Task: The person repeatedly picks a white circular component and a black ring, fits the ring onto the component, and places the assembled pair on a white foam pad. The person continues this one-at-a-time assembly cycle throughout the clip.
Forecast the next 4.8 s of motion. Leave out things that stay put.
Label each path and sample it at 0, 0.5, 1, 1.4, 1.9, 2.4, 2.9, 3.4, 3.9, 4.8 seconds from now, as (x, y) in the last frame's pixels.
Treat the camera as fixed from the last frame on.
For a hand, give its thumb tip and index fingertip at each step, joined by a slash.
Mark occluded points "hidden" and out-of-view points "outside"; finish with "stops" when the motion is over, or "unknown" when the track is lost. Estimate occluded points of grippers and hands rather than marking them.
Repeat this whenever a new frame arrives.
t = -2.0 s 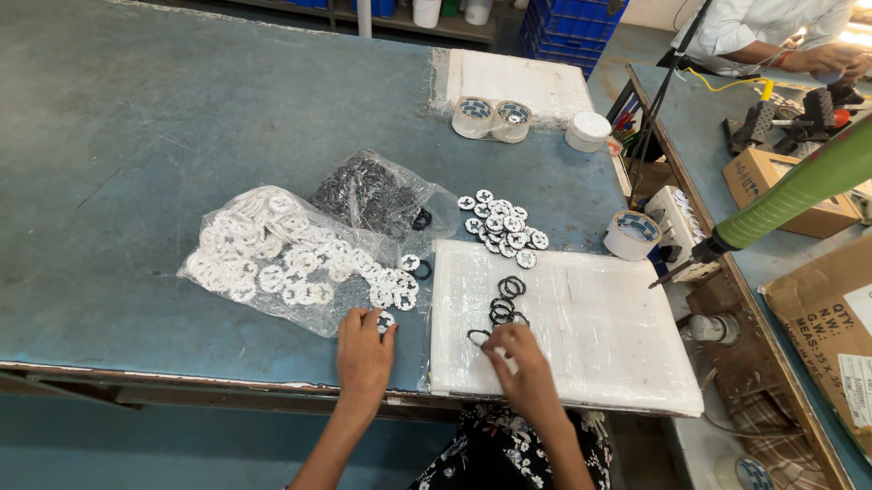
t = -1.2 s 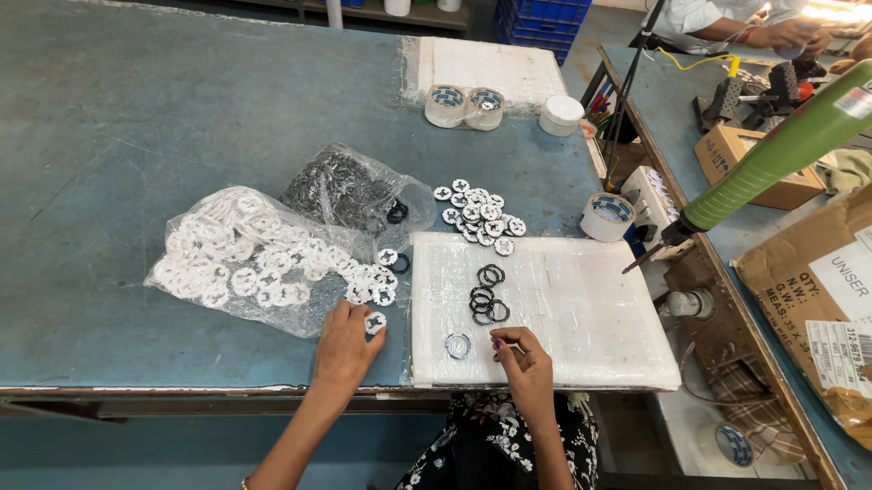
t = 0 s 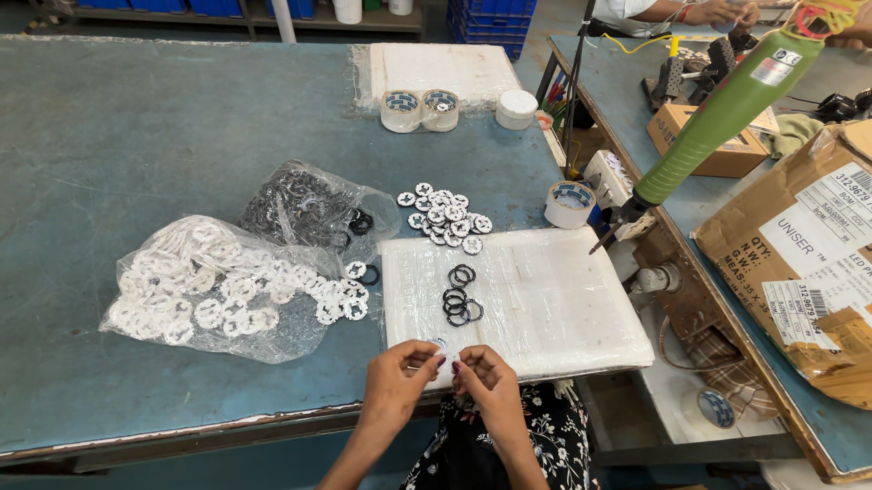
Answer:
white slotted plastic disc: (447, 363) (477, 360) (472, 356) (473, 353) (473, 350) (453, 343) (461, 334) (454, 340) stops
black ring: (436, 347) (434, 351) (429, 338) (434, 338) (433, 337) (445, 336) (451, 343) (452, 343) stops
left hand: (440, 358)/(438, 353) (435, 371)/(439, 328) (438, 354)/(430, 323) (433, 335)/(435, 323) (421, 326)/(434, 324) (440, 338)/(440, 336) (444, 344)/(454, 335) (443, 346)/(456, 330) (441, 339)/(455, 329) (442, 341)/(443, 335)
right hand: (457, 370)/(455, 365) (478, 359)/(480, 362) (477, 357)/(478, 356) (479, 355)/(479, 354) (478, 354)/(477, 354) (462, 350)/(460, 349) (473, 340)/(471, 342) (468, 340)/(466, 344) stops

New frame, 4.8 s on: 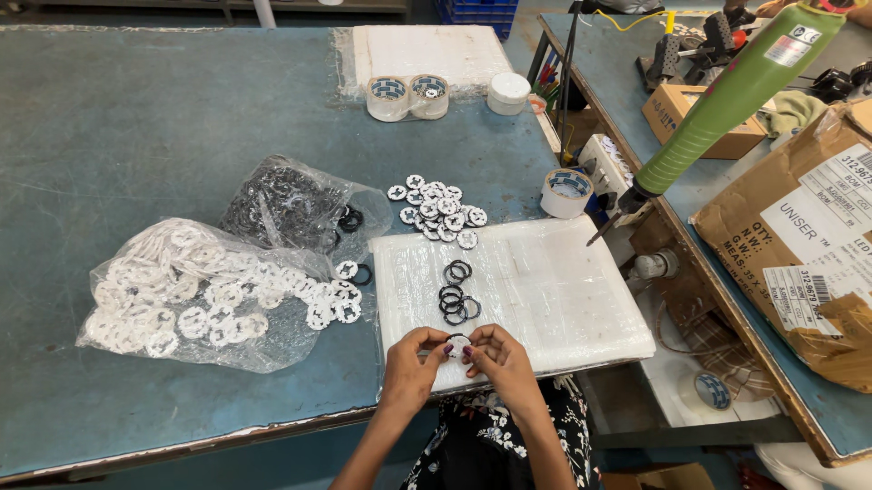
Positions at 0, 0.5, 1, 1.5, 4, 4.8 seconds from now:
bunch of white slotted discs: (334, 304) (334, 304) (334, 304) (334, 304) (352, 292) (406, 284)
left hand: (445, 347)/(445, 340) (453, 344)/(451, 339) (451, 356)/(456, 352) (449, 355)/(449, 352) (362, 310)/(344, 281) (429, 309)/(420, 274)
right hand: (468, 350)/(469, 345) (467, 348)/(471, 349) (464, 360)/(463, 354) (463, 361)/(463, 359) (657, 466)/(635, 458) (483, 326)/(474, 324)

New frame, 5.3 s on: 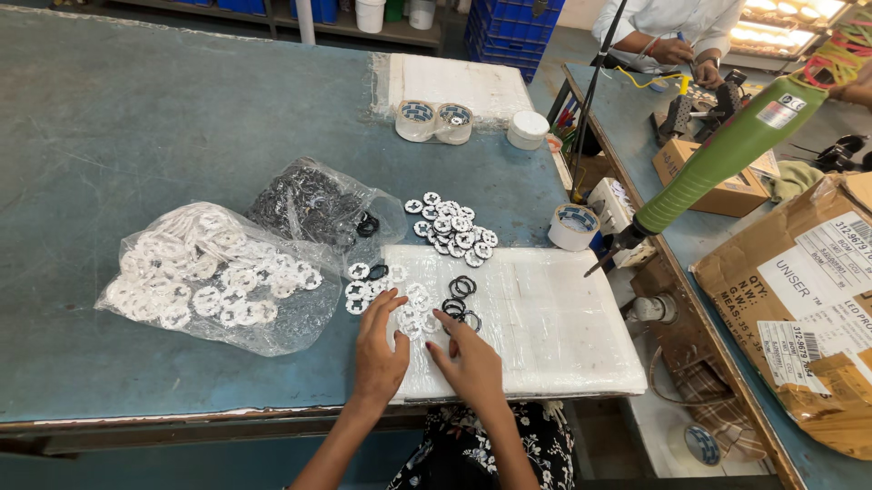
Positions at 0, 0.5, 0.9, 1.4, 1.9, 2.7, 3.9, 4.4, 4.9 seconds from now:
white slotted plastic disc: (431, 323) (448, 351) (461, 349) (476, 344) (476, 343) (458, 352) (450, 355) (443, 355) (449, 359)
black ring: (454, 309) (454, 309) (446, 311) (423, 344) (439, 345) (444, 350) (446, 354) (442, 356) (449, 360)
left hand: (397, 333)/(404, 300) (432, 339)/(439, 312) (445, 317)/(447, 317) (417, 325)/(432, 340) (426, 332)/(439, 336) (430, 340)/(450, 342) (436, 345)/(453, 346) (433, 349)/(445, 344) (431, 362)/(442, 352)
right hand: (430, 347)/(437, 314) (449, 360)/(447, 348) (460, 359)/(462, 349) (487, 336)/(488, 335) (499, 343)/(495, 330) (455, 367)/(465, 341) (447, 369)/(452, 338) (456, 356)/(452, 350) (458, 360)/(457, 355)

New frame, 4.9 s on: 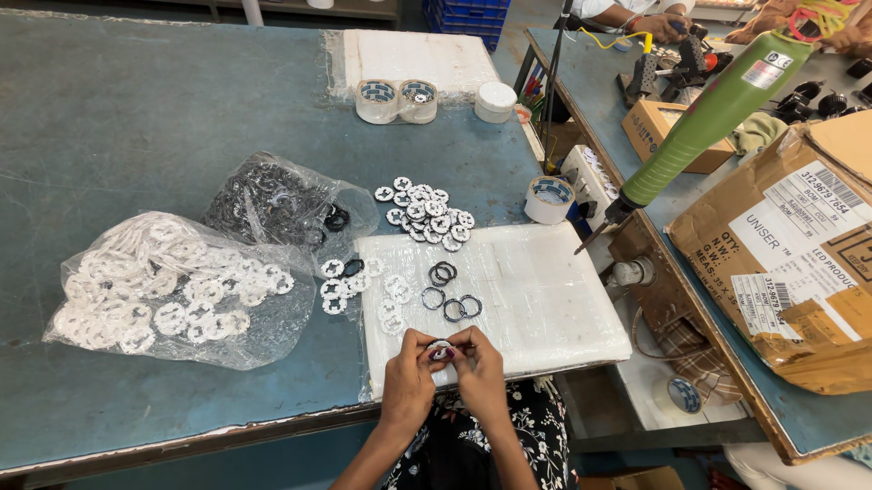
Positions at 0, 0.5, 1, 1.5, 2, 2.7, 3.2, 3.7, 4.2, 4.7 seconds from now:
white slotted plastic disc: (440, 350) (441, 349) (442, 353) (414, 270) (418, 215) hidden hidden hidden hidden hidden
black ring: (440, 353) (441, 347) (442, 350) (430, 281) (418, 217) hidden hidden hidden hidden hidden
black ring: (454, 310) (454, 310) (454, 310) (454, 310) (454, 310) (420, 347) (345, 336) (399, 333) (406, 334) (408, 337)
white slotted plastic disc: (392, 324) (392, 324) (392, 324) (392, 324) (392, 324) (392, 324) (398, 324) (435, 336) (437, 338) (444, 336)
left hand: (422, 356)/(432, 344) (432, 349)/(436, 348) (443, 349)/(442, 347) (414, 275)/(413, 270) (421, 219)/(418, 203) (408, 347)/(408, 326) (328, 336)/(337, 325) (381, 331)/(392, 320) (387, 329)/(400, 318) (381, 326)/(405, 322)
right hand: (449, 351)/(447, 346) (449, 352)/(448, 344) (456, 359)/(453, 351) (469, 338)/(464, 324) (471, 342)/(470, 324) (425, 341)/(420, 341) (378, 336)/(397, 311) (442, 342)/(439, 335) (451, 355)/(425, 327) (434, 350)/(449, 327)

